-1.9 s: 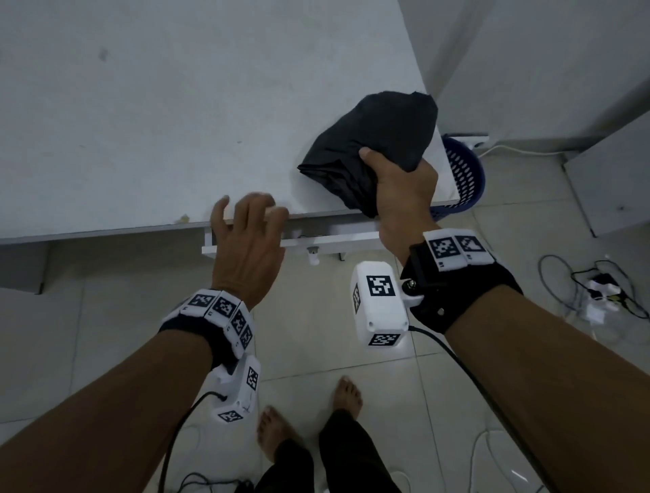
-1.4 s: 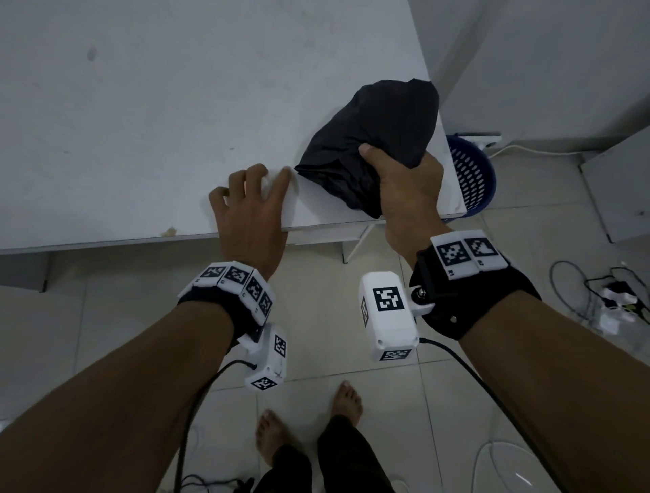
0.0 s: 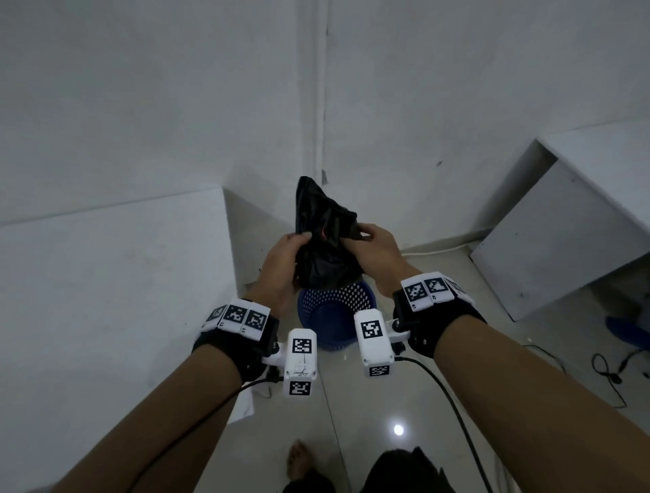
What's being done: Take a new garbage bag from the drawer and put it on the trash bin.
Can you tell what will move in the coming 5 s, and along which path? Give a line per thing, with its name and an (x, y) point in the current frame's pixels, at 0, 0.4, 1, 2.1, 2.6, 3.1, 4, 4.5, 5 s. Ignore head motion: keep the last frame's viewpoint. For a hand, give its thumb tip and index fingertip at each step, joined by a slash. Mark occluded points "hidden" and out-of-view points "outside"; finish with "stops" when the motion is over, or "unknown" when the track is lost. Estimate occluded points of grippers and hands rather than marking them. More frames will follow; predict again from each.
black garbage bag: (323, 236) (337, 219) (346, 222) (342, 300) (339, 305) (338, 310) (329, 304) (335, 298) (332, 292)
blue perforated trash bin: (335, 313) (335, 313) (335, 313) (335, 313) (335, 313) (335, 313) (335, 313) (335, 313) (344, 303)
left hand: (310, 237)/(318, 237) (319, 240)/(313, 240) (331, 206)/(321, 209) (341, 286)/(335, 287) (331, 298)/(325, 297) (300, 318)/(303, 324) (306, 280)/(304, 279) (365, 327)/(354, 314) (332, 325)/(326, 324)
right hand: (332, 238)/(343, 232) (364, 208)/(366, 194) (356, 206)/(353, 192) (346, 277)/(346, 276) (356, 291)/(358, 280) (370, 276)/(369, 282) (352, 281)/(354, 275) (352, 278)/(356, 276) (359, 276)/(364, 281)

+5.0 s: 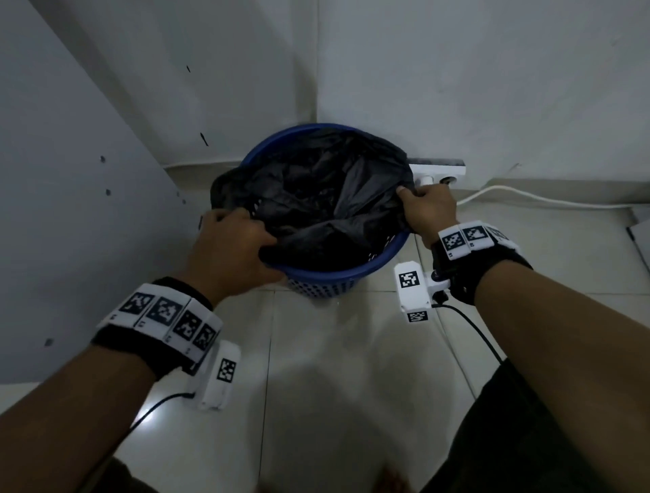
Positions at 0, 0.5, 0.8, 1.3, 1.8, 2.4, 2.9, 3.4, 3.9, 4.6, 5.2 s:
black garbage bag: (317, 198) (319, 211) (319, 214) (304, 214) (296, 229) (288, 225) (287, 239) (295, 267) (298, 276) (286, 234) (267, 214)
blue perforated trash bin: (323, 219) (304, 216) (304, 216) (304, 216) (304, 216) (304, 216) (304, 216) (281, 277) (283, 287) (270, 244) (248, 223)
left hand: (288, 276)/(274, 269) (272, 271)/(270, 284) (270, 256)/(273, 255) (263, 241)/(262, 257) (222, 271)/(211, 287) (198, 250)/(192, 241) (168, 233)/(180, 238) (188, 225)/(194, 260) (195, 216)/(199, 245) (170, 222)/(196, 232) (204, 249)/(220, 248)
right hand: (396, 184)/(405, 203) (430, 203)/(444, 197) (411, 238)/(411, 248) (398, 211)/(410, 212) (415, 217)/(415, 219) (417, 219)/(420, 210) (403, 198)/(404, 204) (346, 218)/(352, 218) (368, 198)/(356, 193) (363, 196)/(362, 213) (356, 188)/(343, 203)

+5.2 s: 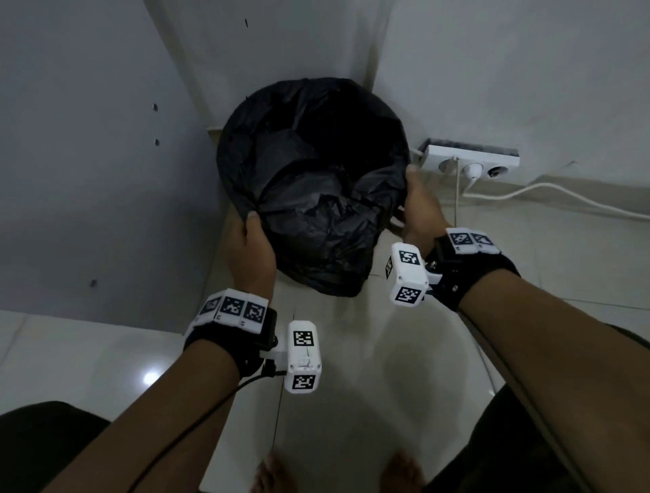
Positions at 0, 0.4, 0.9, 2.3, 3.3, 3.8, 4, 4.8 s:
black garbage bag: (315, 181) (323, 190) (320, 187) (334, 173) (350, 176) (346, 176) (353, 180) (339, 175)
blue perforated trash bin: (315, 178) (327, 182) (327, 187) (347, 188) (371, 193) (368, 195) (380, 200) (367, 195)
left hand: (250, 209)/(263, 211) (299, 234)/(289, 239) (254, 238)/(249, 243) (402, 241)/(397, 253) (394, 252)/(394, 257) (392, 249)/(392, 256) (399, 257)/(405, 257) (385, 252)/(383, 251)
right hand: (411, 163)/(393, 179) (411, 204)/(404, 215) (398, 226)/(396, 237) (397, 271)/(394, 245) (410, 265)/(409, 271) (408, 261)/(402, 282) (416, 267)/(416, 275) (401, 258)/(399, 258)

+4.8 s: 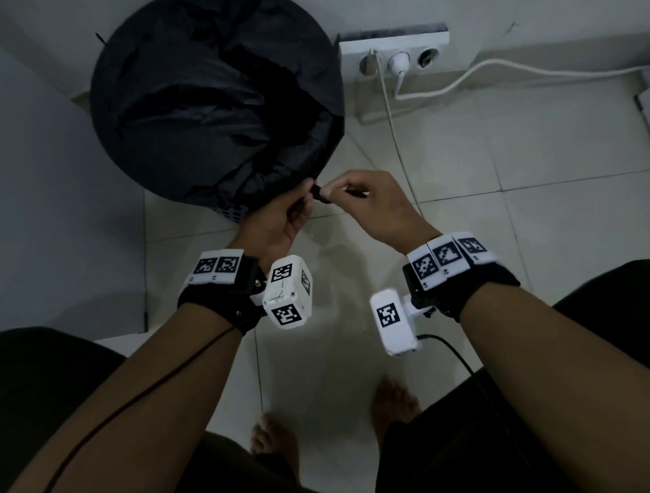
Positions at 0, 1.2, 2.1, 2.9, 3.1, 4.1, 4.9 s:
black garbage bag: (220, 104) (215, 103) (203, 104) (200, 101) (196, 100) (184, 102) (171, 86)
blue perforated trash bin: (220, 115) (216, 116) (204, 116) (202, 112) (198, 113) (191, 117) (179, 108)
left hand: (311, 187)/(307, 185) (311, 184)/(304, 184) (295, 181)/(291, 184) (291, 183)/(285, 181) (283, 183)/(276, 184) (258, 191)/(256, 189) (209, 190)/(209, 190)
right hand: (326, 189)/(327, 189) (327, 184)/(325, 191) (316, 195)/(315, 194) (294, 191)/(299, 170) (296, 199)/(303, 204) (271, 181)/(279, 177) (215, 169)/(217, 176)

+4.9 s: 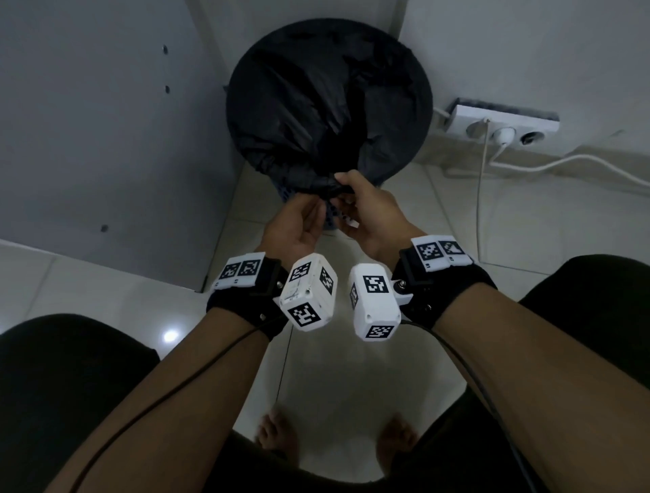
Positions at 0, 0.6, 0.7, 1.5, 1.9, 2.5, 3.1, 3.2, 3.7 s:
black garbage bag: (329, 107) (324, 105) (323, 104) (337, 153) (353, 222) (379, 232) (381, 240) (385, 244) (387, 246)
blue perforated trash bin: (327, 124) (323, 122) (323, 121) (340, 167) (352, 227) (373, 231) (373, 240) (375, 244) (377, 245)
left hand: (320, 193)/(320, 193) (301, 165)/(310, 177) (303, 167)/(308, 177) (273, 190)/(276, 188) (261, 202)/(262, 200) (265, 174)/(269, 216) (274, 170)/(265, 215) (277, 171)/(267, 216) (281, 170)/(267, 214)
right hand: (335, 179)/(334, 184) (332, 172)/(331, 181) (333, 172)/(330, 181) (338, 170)/(332, 159) (340, 228)/(332, 197) (334, 224)/(346, 208) (330, 288)/(320, 240) (322, 282)/(331, 238) (323, 271)/(317, 245)

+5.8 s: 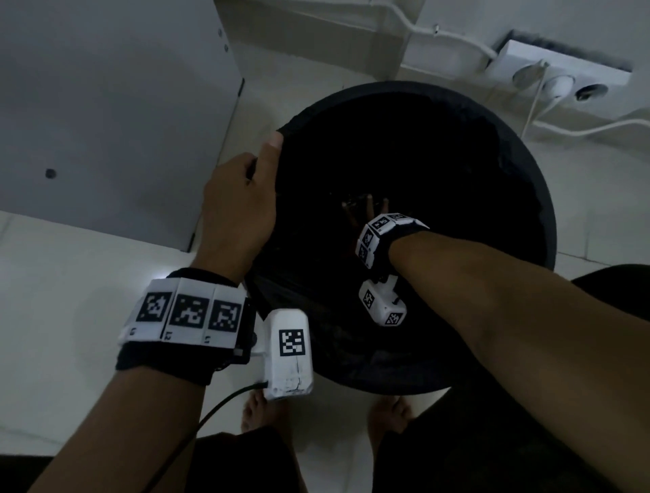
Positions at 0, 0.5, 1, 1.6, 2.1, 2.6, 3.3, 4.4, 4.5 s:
black garbage bag: (406, 236) (402, 230) (398, 186) (356, 93) (385, 68) (393, 25) (392, 14) outside outside
blue perforated trash bin: (406, 238) (402, 232) (400, 188) (357, 106) (374, 135) (376, 151) (377, 155) (361, 129) (361, 130)
left hand: (276, 135)/(257, 190) (274, 127)/(257, 183) (268, 100)/(264, 164) (223, 66)/(240, 102) (294, 76)/(284, 100) (300, 9)/(316, 52) (272, 21)/(277, 62) (266, 6)/(270, 31) (263, 6)/(268, 28)

